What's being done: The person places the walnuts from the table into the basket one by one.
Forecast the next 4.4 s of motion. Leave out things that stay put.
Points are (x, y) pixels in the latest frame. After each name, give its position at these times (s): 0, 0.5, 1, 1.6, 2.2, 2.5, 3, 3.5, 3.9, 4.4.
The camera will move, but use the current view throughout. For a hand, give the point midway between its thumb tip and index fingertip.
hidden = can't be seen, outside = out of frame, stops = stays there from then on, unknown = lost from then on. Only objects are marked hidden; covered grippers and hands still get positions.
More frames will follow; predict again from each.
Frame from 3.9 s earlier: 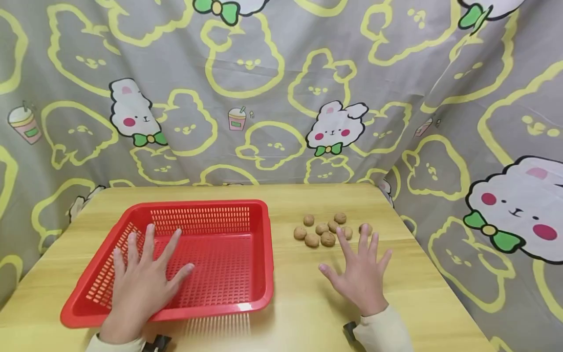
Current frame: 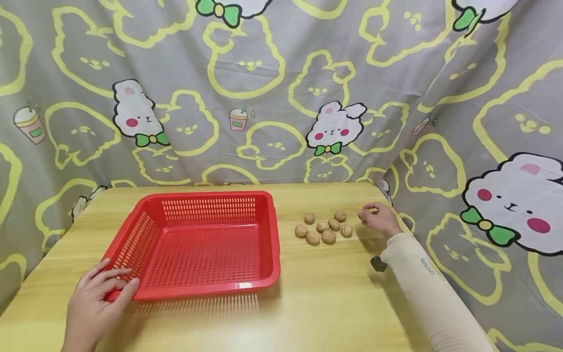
brown walnut: (363, 214) (354, 206) (343, 199) (329, 195) (317, 193) (308, 191) (294, 190) (277, 189) (265, 189) (246, 194)
right hand: (363, 209) (353, 202) (342, 195) (327, 189) (314, 188) (305, 186) (291, 186) (273, 186) (260, 187) (239, 192)

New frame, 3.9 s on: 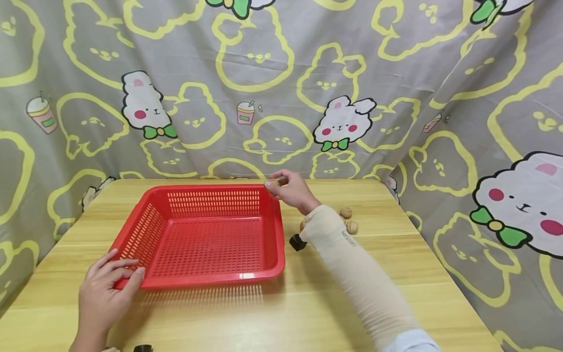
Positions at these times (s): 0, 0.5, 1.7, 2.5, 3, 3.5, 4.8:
brown walnut: (272, 184) (252, 188) (234, 217) (178, 247) stops
right hand: (266, 182) (245, 187) (229, 221) (230, 217) (238, 196) (280, 180) (373, 190)

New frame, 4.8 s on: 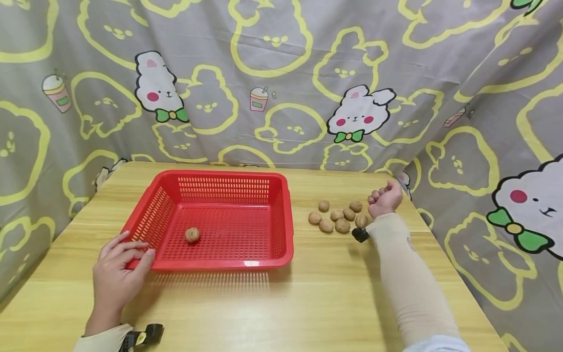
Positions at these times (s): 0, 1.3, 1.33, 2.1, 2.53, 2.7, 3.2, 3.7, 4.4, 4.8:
brown walnut: (355, 206) (355, 205) (355, 205) (361, 201) (355, 197) (355, 197) (345, 190) (333, 187) (323, 182) (315, 180)
right hand: (388, 186) (355, 201) (355, 201) (363, 199) (358, 193) (358, 192) (345, 185) (332, 184) (322, 178) (313, 177)

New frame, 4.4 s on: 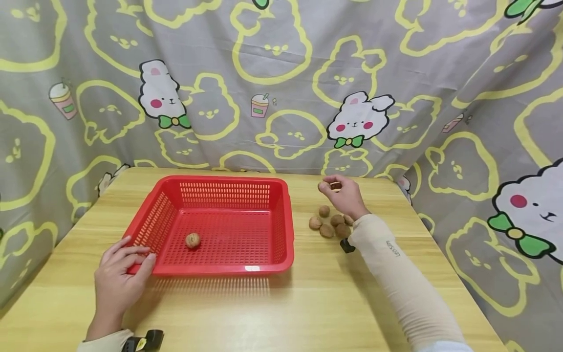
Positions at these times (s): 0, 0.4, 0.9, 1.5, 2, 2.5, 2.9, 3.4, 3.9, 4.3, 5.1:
brown walnut: (324, 187) (317, 184) (308, 180) (296, 175) (285, 173) (269, 173) (259, 177) (252, 187) (246, 207) (180, 237) (180, 237)
right hand: (322, 183) (314, 181) (302, 177) (290, 172) (275, 169) (260, 168) (252, 174) (242, 185) (235, 207) (239, 210) (237, 198)

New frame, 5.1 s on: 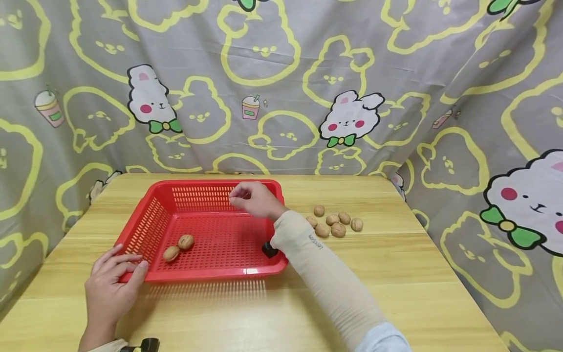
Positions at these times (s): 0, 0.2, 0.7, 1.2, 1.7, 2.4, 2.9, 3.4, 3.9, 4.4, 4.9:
brown walnut: (356, 224) (356, 224) (356, 224) (356, 224) (356, 224) (356, 224) (358, 219) (355, 208) (346, 198) (332, 190) (315, 183)
right hand: (229, 201) (234, 194) (267, 185) (311, 195) (347, 210) (355, 224) (357, 221) (356, 210) (346, 200) (331, 192) (313, 184)

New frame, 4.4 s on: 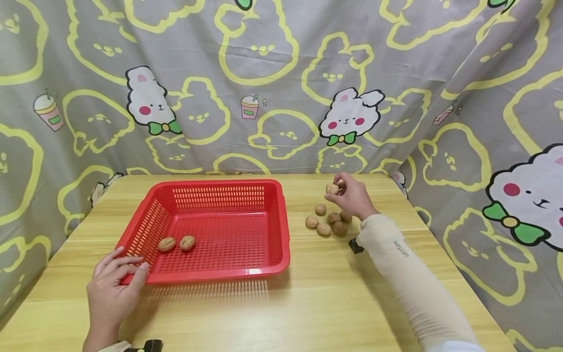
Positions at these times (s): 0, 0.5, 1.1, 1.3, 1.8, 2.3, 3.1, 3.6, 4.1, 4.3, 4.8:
brown walnut: (333, 189) (315, 182) (287, 180) (277, 180) (258, 190) (256, 181) (227, 205) (225, 216) (221, 242) stops
right hand: (331, 191) (313, 183) (284, 183) (273, 181) (251, 193) (246, 183) (217, 207) (219, 219) (216, 216) (217, 214) (228, 201)

